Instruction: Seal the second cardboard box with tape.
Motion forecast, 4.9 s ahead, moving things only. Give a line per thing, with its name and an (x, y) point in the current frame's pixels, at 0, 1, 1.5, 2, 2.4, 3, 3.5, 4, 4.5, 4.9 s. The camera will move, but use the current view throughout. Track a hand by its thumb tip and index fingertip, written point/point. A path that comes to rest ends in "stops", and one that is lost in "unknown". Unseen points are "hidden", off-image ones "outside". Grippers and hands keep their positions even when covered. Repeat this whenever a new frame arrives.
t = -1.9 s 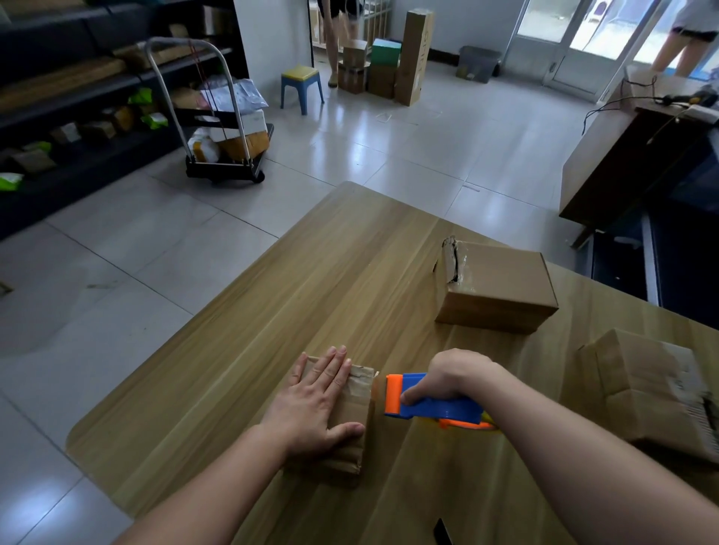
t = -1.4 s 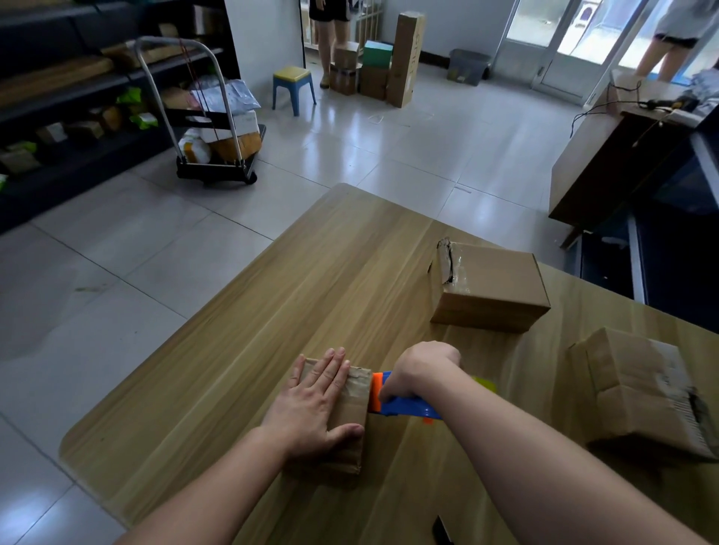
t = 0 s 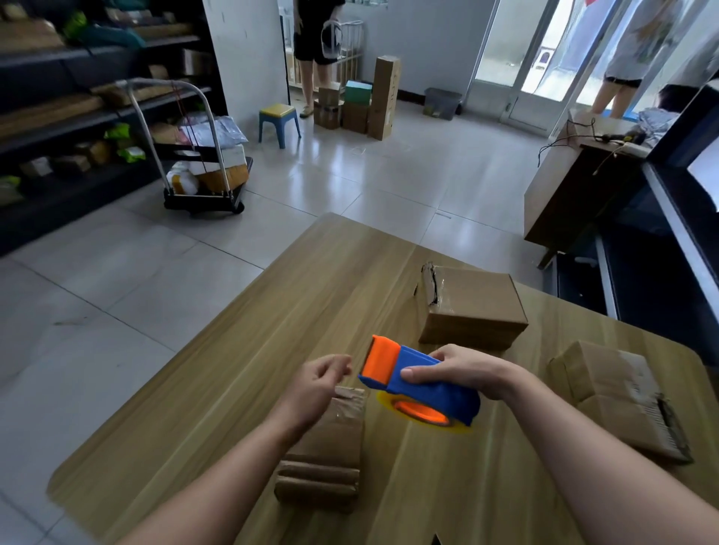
blue and orange tape dispenser: (420, 385) (401, 382) (412, 391) (438, 410) (439, 414) (437, 415) (434, 419) (436, 425) (434, 430) (439, 429)
left hand: (354, 357)/(356, 362) (341, 352)/(337, 363) (314, 349)/(310, 359) (285, 376)/(284, 390) (290, 380)/(287, 395) (289, 381)/(287, 395) (294, 381)/(291, 395) (290, 388)/(283, 383) (359, 410)/(325, 359) (389, 460)/(364, 381)
right hand: (400, 378)/(415, 386) (385, 378)/(393, 378) (389, 381)/(405, 385) (408, 390)/(432, 403) (407, 392)/(428, 407) (408, 394)/(426, 407) (405, 401)/(424, 413) (405, 406)/(428, 418) (403, 407)/(425, 421) (410, 409)/(430, 422)

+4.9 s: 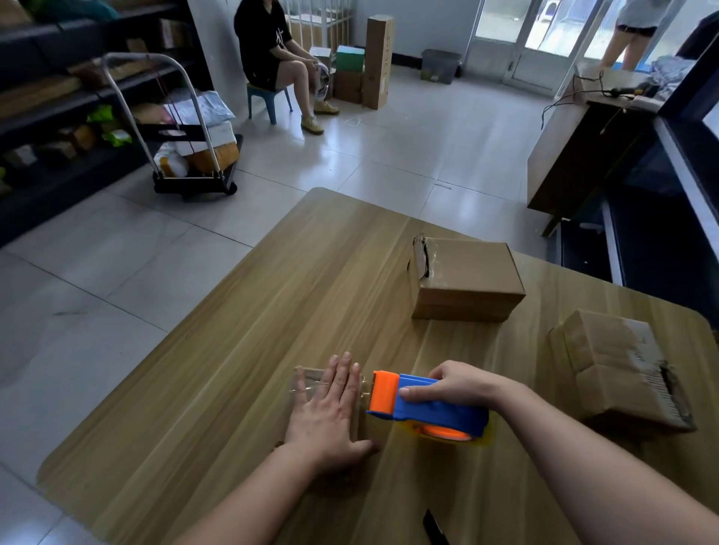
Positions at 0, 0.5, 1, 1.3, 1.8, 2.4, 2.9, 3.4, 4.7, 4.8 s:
small cardboard box with shipping label: (326, 425) (314, 423) (281, 421) (274, 422) (260, 420) (262, 424) (260, 430) (270, 433) (252, 449) (250, 450)
blue and orange tape dispenser: (430, 407) (410, 381) (331, 358) (328, 359) (366, 359) (362, 377) (364, 374) (348, 360) (357, 385) (353, 385)
left hand: (379, 439)/(352, 361) (348, 417)/(333, 340) (279, 417)/(277, 350) (269, 415)/(272, 353) (248, 426)/(257, 368) (257, 427)/(252, 340) (302, 409)/(286, 360) (285, 416)/(276, 373) (224, 449)/(237, 402) (221, 449)/(235, 404)
right hand: (398, 388)/(422, 399) (381, 364)/(408, 377) (290, 351)/(330, 347) (287, 351)/(326, 348) (333, 353)/(363, 355) (327, 371)/(359, 369) (329, 366)/(361, 368) (311, 347)/(345, 352) (322, 382)/(354, 379) (319, 383)/(350, 380)

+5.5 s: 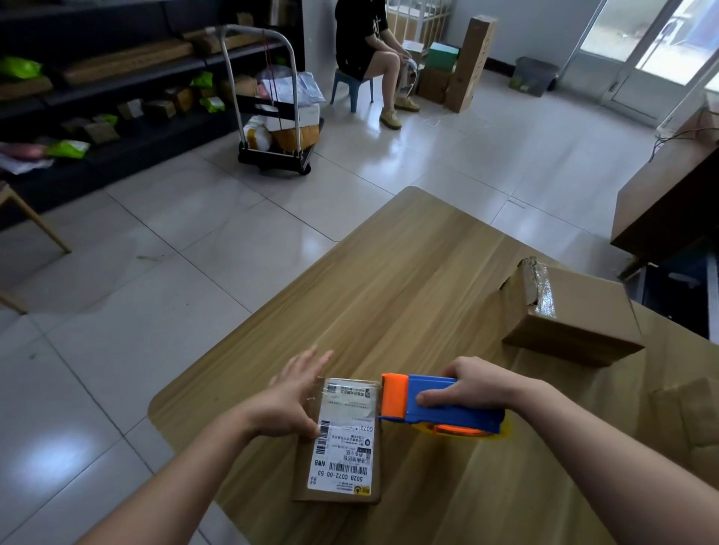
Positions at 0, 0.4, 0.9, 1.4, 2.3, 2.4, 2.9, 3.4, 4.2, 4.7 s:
small cardboard box with shipping label: (340, 439) (342, 443) (340, 445) (339, 444) (331, 442) (326, 443) (318, 441) stops
blue and orange tape dispenser: (444, 406) (442, 410) (453, 412) (517, 427) (459, 413) (452, 413) (429, 415) (437, 419) (449, 428) (396, 423)
left hand: (322, 433)/(334, 349) (392, 436)/(358, 357) (392, 436)/(359, 355) (386, 439)/(363, 369) (325, 434)/(328, 386) (317, 435)/(324, 384) (316, 419)/(341, 362) (365, 440)/(349, 360) stops
right hand: (412, 394)/(436, 394) (412, 400)/(433, 399) (429, 398)/(446, 404) (487, 417)/(507, 418) (433, 400)/(454, 406) (426, 399)/(445, 405) (397, 402)/(423, 405) (409, 402)/(431, 410) (407, 412)/(451, 419) (381, 402)/(403, 409)

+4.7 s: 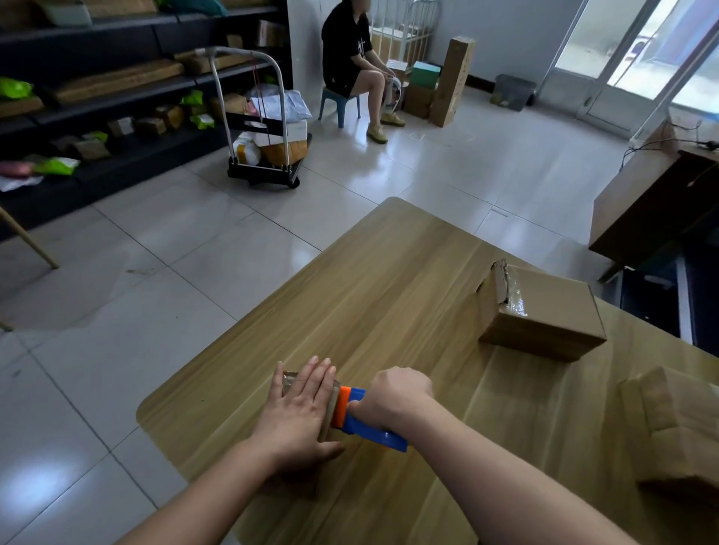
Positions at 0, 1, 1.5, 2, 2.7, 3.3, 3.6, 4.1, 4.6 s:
small cardboard box with shipping label: (301, 433) (367, 442) (371, 446) (370, 448) (355, 441) (356, 443) stops
blue and orange tape dispenser: (376, 418) (491, 411) (508, 429) (510, 436) stops
left hand: (349, 437)/(333, 357) (383, 428)/(371, 355) (381, 437)/(379, 360) (372, 445)/(374, 365) (354, 369)/(353, 367) (359, 373)/(359, 374) (350, 369)/(349, 369) (343, 375)/(332, 366) (350, 378)/(335, 380)
right hand: (360, 397)/(382, 403) (460, 411)/(490, 412) (478, 445)/(502, 433) (468, 414)/(511, 409) (376, 366)/(383, 388) (365, 364)/(365, 384) (367, 362)/(364, 378) (375, 364)/(375, 382) (364, 367)/(373, 388)

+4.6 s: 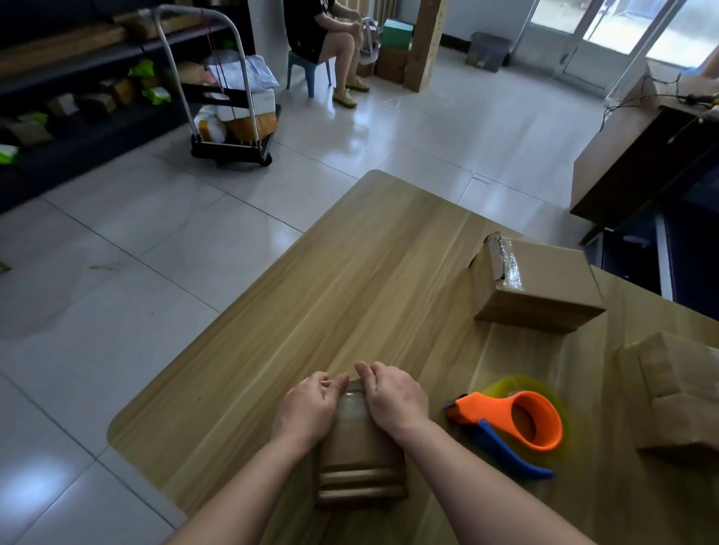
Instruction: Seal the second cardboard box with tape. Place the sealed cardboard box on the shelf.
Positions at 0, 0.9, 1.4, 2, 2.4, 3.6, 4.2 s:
small cardboard box with shipping label: (359, 442) (380, 343) (371, 386) (372, 385) (370, 391) (375, 393) (398, 366)
left hand: (343, 374)/(327, 375) (346, 340)/(349, 306) (347, 381)/(338, 353) (372, 383)/(338, 344) (356, 386)/(324, 362) (351, 401)/(338, 393) (364, 370)/(366, 363)
right hand: (358, 360)/(368, 381) (404, 308)/(410, 305) (393, 362)/(407, 369) (375, 369)/(410, 343) (390, 380)/(417, 356) (397, 413)/(406, 398) (422, 390)/(438, 375)

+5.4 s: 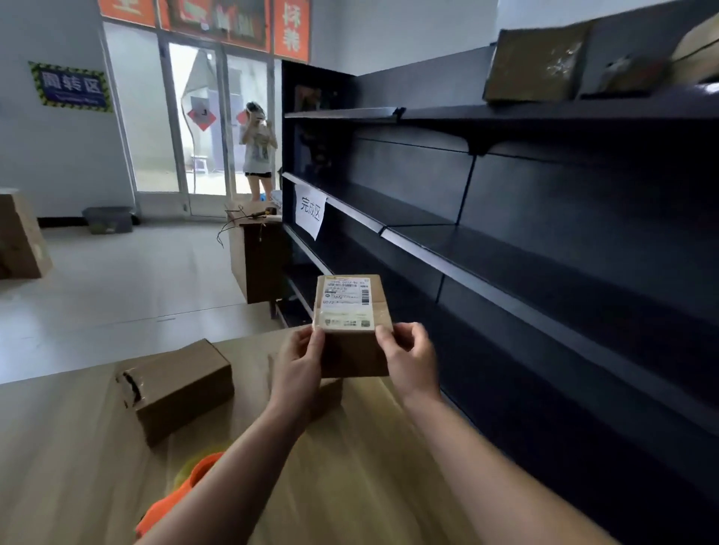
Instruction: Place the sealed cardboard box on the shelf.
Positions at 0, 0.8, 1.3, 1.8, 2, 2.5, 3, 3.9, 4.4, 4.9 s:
small cardboard box with shipping label: (352, 323) (643, 311) outside outside outside outside outside outside outside outside
left hand: (321, 330)/(322, 325) (594, 301)/(609, 303) outside outside outside outside outside outside outside (693, 289)/(701, 311)
right hand: (380, 325)/(385, 328) (677, 305)/(672, 316) outside outside outside outside unknown

